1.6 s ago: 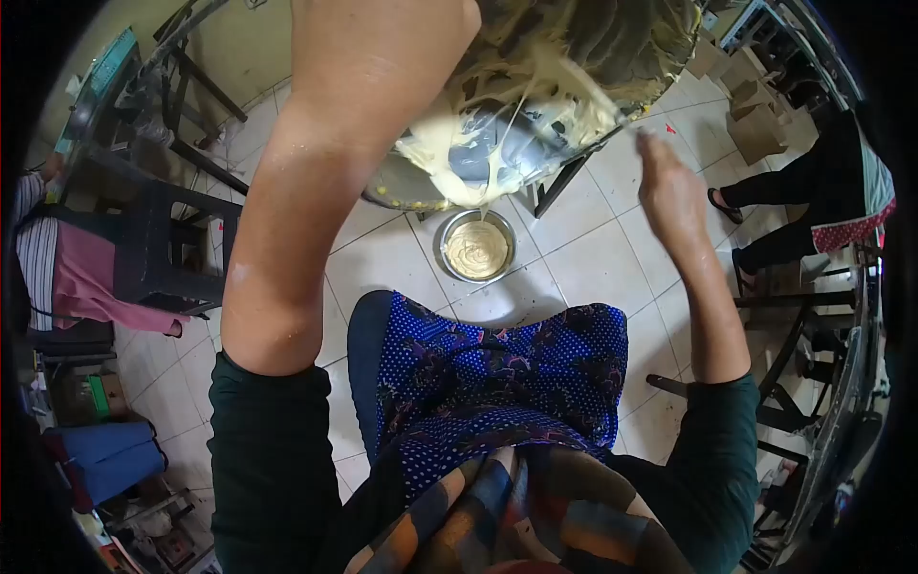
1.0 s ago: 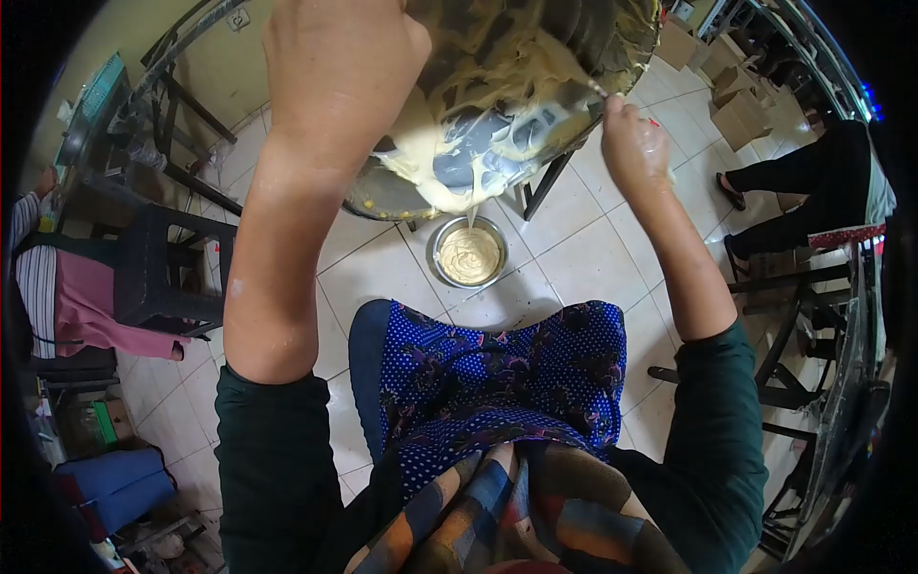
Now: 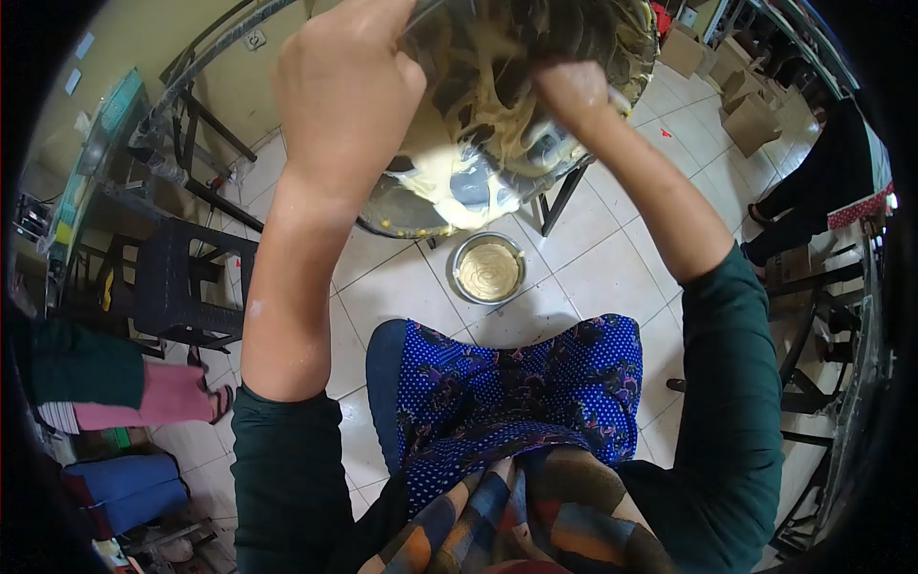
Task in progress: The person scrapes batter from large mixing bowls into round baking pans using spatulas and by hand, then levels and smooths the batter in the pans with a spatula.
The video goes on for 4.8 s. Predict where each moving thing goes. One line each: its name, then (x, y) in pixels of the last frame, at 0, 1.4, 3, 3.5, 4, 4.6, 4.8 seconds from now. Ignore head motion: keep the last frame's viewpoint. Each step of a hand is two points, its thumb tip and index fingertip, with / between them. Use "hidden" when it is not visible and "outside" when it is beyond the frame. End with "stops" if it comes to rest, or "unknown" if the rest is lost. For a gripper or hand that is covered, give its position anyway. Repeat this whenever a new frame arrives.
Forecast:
large steel mixing bowl: (495, 86) (480, 90) (497, 88) (473, 110) stops
spatula with purple handle: (528, 60) (483, 53) (513, 150) (507, 64) (437, 101) (404, 152) (490, 86)
left hand: (381, 48)/(418, 2) (343, 66)/(372, 3) (351, 61)/(368, 25) (337, 78)/(351, 52) (335, 81)/(341, 62) (343, 68)/(347, 58) (341, 74)/(343, 68)
right hand: (542, 79)/(547, 83) (481, 59)/(481, 57) (528, 146)/(515, 158) (499, 14)/(524, 6) (438, 85)/(431, 107) (404, 151)/(419, 182) (462, 41)/(465, 56)

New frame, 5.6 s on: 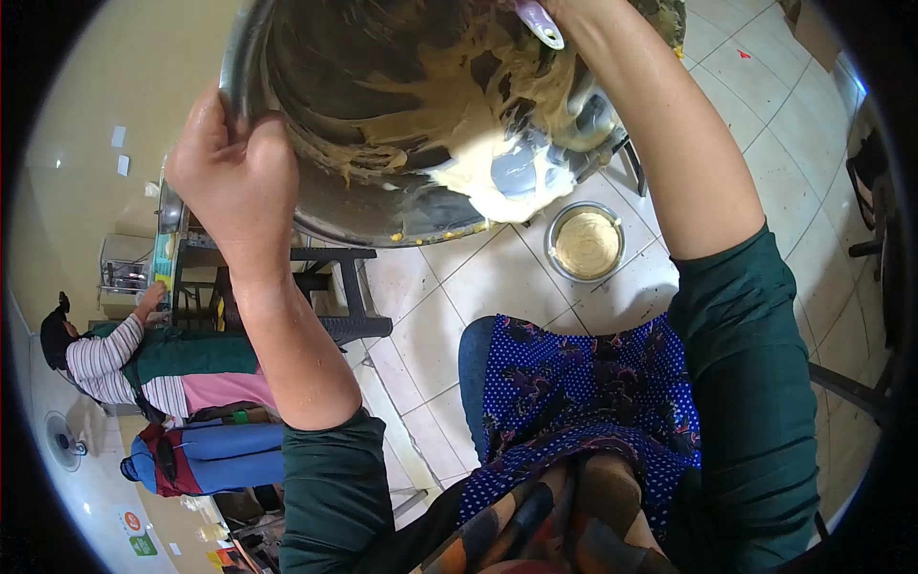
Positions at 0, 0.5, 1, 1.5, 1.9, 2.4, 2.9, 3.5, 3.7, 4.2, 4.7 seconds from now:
large steel mixing bowl: (438, 86) (427, 78) (397, 103) (427, 93) (387, 68) (362, 68) (327, 87) (309, 90) (309, 93) (297, 104) (283, 117)
spatula with purple handle: (528, 14) (539, 10) (541, 62) outside (516, 66) (495, 20) (519, 45) (494, 79) (543, 33) (540, 97) (586, 31)
left hand: (254, 117)/(250, 102) (249, 128)/(245, 84) (254, 75)/(265, 4) (285, 61)/outside (245, 99)/(239, 15) (241, 120)/(237, 38) (233, 127)/(223, 42) (227, 126)/(216, 45) (232, 124)/(217, 44) (220, 129)/(207, 66) (219, 138)/(206, 104)
right hand: outside outside (554, 83)/(566, 67) outside (533, 65)/(530, 61) (496, 22)/(497, 18) (524, 34)/(527, 33) (520, 84)/(517, 80) (553, 45)/(554, 39) (560, 112)/(570, 102) (627, 51)/(618, 37)

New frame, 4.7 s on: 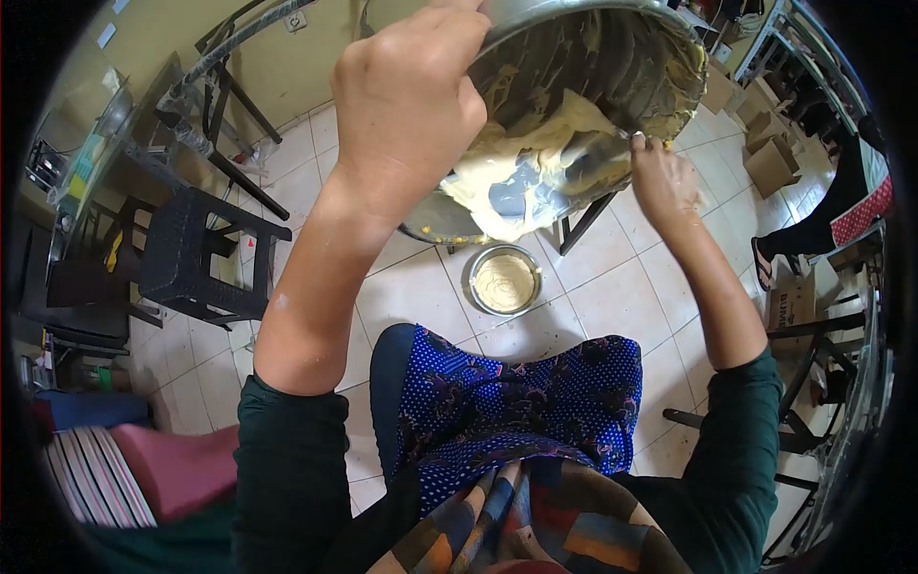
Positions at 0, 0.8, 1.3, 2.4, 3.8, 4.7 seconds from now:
large steel mixing bowl: (552, 109) (555, 109) (549, 107) (557, 117) (538, 125) (522, 114)
spatula with purple handle: (620, 133) (530, 136) (567, 135) (584, 188) (587, 154) (568, 187)
left hand: (449, 58)/(476, 27) (426, 67)/outside (440, 61)/(463, 34) (458, 57)/(487, 22) (412, 71)/(454, 11) (409, 83)/(430, 43)
right hand: (640, 159)/(637, 147) (546, 153)/(538, 145) (583, 153)/(586, 156) (601, 198)/(597, 191) (598, 166)/(602, 158) (584, 193)/(587, 189)

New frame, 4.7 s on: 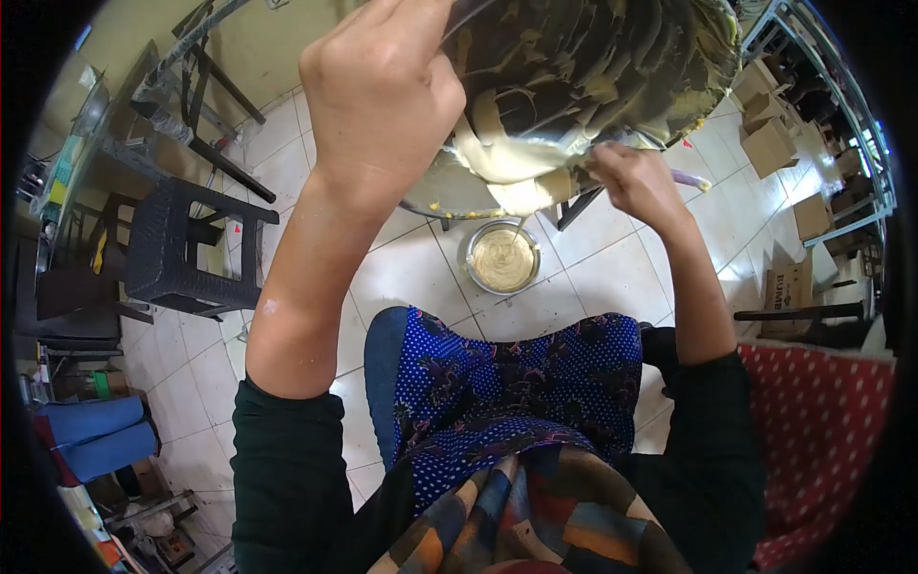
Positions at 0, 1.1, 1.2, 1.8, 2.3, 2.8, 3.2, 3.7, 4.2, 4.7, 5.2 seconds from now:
large steel mixing bowl: (562, 79) (566, 95) (570, 98) (584, 110) (587, 108) (590, 112) (588, 108) (594, 117) stops
spatula with purple handle: (581, 162) (619, 199) (624, 175) (571, 211) (592, 185) (528, 128) (571, 184) (569, 139) (577, 199) (592, 236) (601, 228)
left hand: (421, 37)/outside (426, 44)/outside (419, 47)/outside (440, 45)/outside (447, 49)/outside (446, 49)/outside (440, 45)/outside (444, 56)/outside stops
right hand: (599, 170)/(602, 165) (632, 214)/(636, 211) (637, 189)/(644, 185) (579, 220)/(584, 218) (602, 202)/(604, 192) (536, 134)/(527, 124) (590, 195)/(586, 186) (583, 154)/(574, 140) (588, 212)/(589, 205) (606, 247)/(608, 242) (608, 237)/(616, 236)

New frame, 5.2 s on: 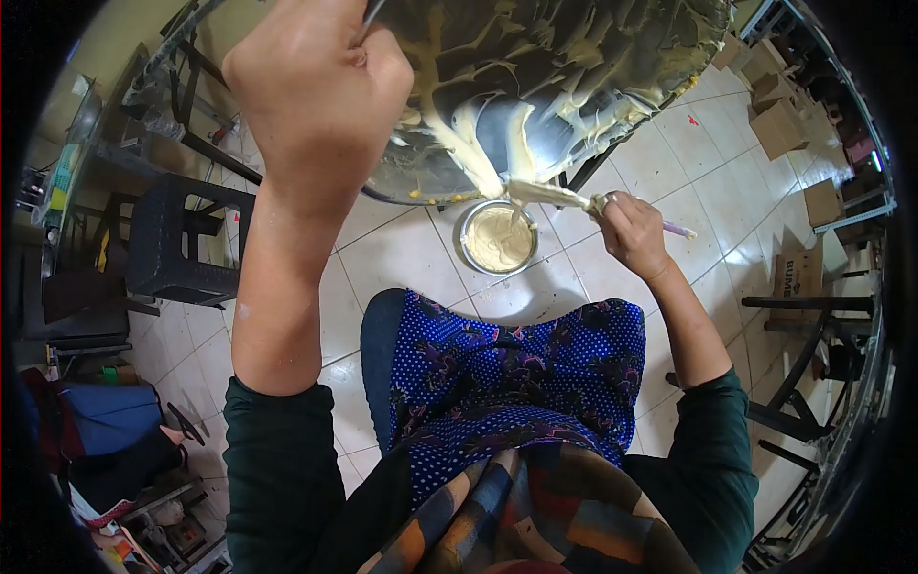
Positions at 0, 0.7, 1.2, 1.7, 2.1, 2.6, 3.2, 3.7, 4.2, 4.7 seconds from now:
large steel mixing bowl: (531, 65) (512, 57) (520, 54) (507, 55) (504, 60) (490, 53) (488, 44) (506, 37) (502, 42) (502, 49)
spatula with purple handle: (591, 205) (627, 126) (536, 189) (559, 210) (581, 217) (589, 202) (581, 195) (617, 137) (603, 153) (600, 55)
left hand: (352, 22)/outside (344, 19)/outside (365, 1)/outside (348, 8)/outside (339, 16)/outside (326, 9)/outside (325, 5)/outside (335, 8)/outside (318, 22)/outside (313, 31)/outside
right hand: (599, 215)/(607, 213) (645, 155)/(643, 144) (550, 203)/(553, 202) (569, 220)/(575, 230) (591, 232)/(599, 226) (601, 216)/(606, 208) (597, 204)/(580, 187) (676, 158)/(668, 140) (647, 187)/(647, 168) (627, 87)/(627, 77)

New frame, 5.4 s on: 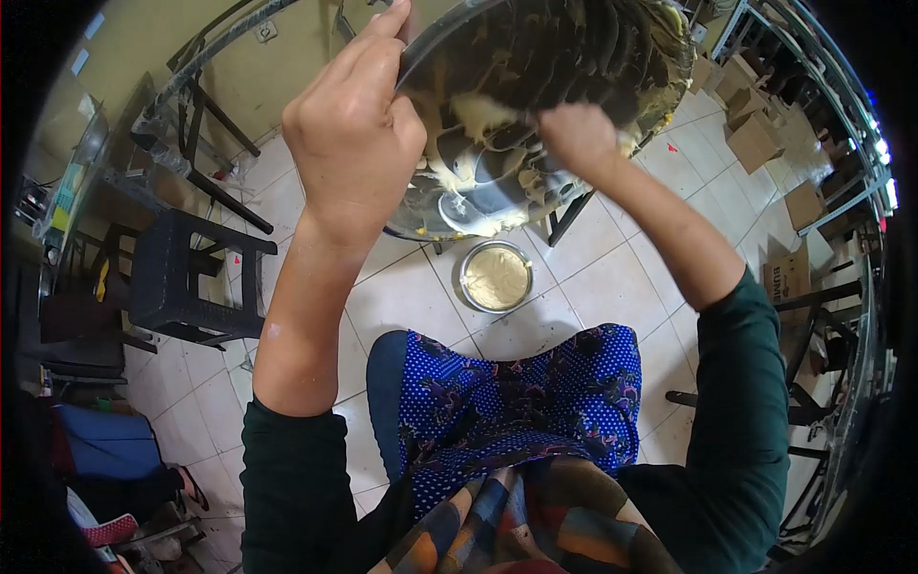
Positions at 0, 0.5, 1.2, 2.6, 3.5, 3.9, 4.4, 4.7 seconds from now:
large steel mixing bowl: (528, 103) (521, 105) (510, 99) (492, 116) (503, 107) (513, 101) stops
spatula with purple handle: (519, 118) (510, 79) (497, 35) hidden (527, 85) (507, 111) (436, 151) (430, 158)
left hand: (382, 75)/(429, 8) (382, 83)/(423, 14) (361, 106)/(388, 47) (345, 123)/(352, 85) (345, 119)/(370, 63) (354, 106)/(374, 76) (352, 101)/(380, 31) (353, 100)/(383, 31)
right hand: (555, 132)/(547, 121) (542, 43)/(539, 38) (507, 55)/(501, 47) (396, 83)/(394, 69) (541, 84)/(534, 77) (524, 127)/(522, 125) (455, 162)/(452, 161) (442, 159)/(438, 167)

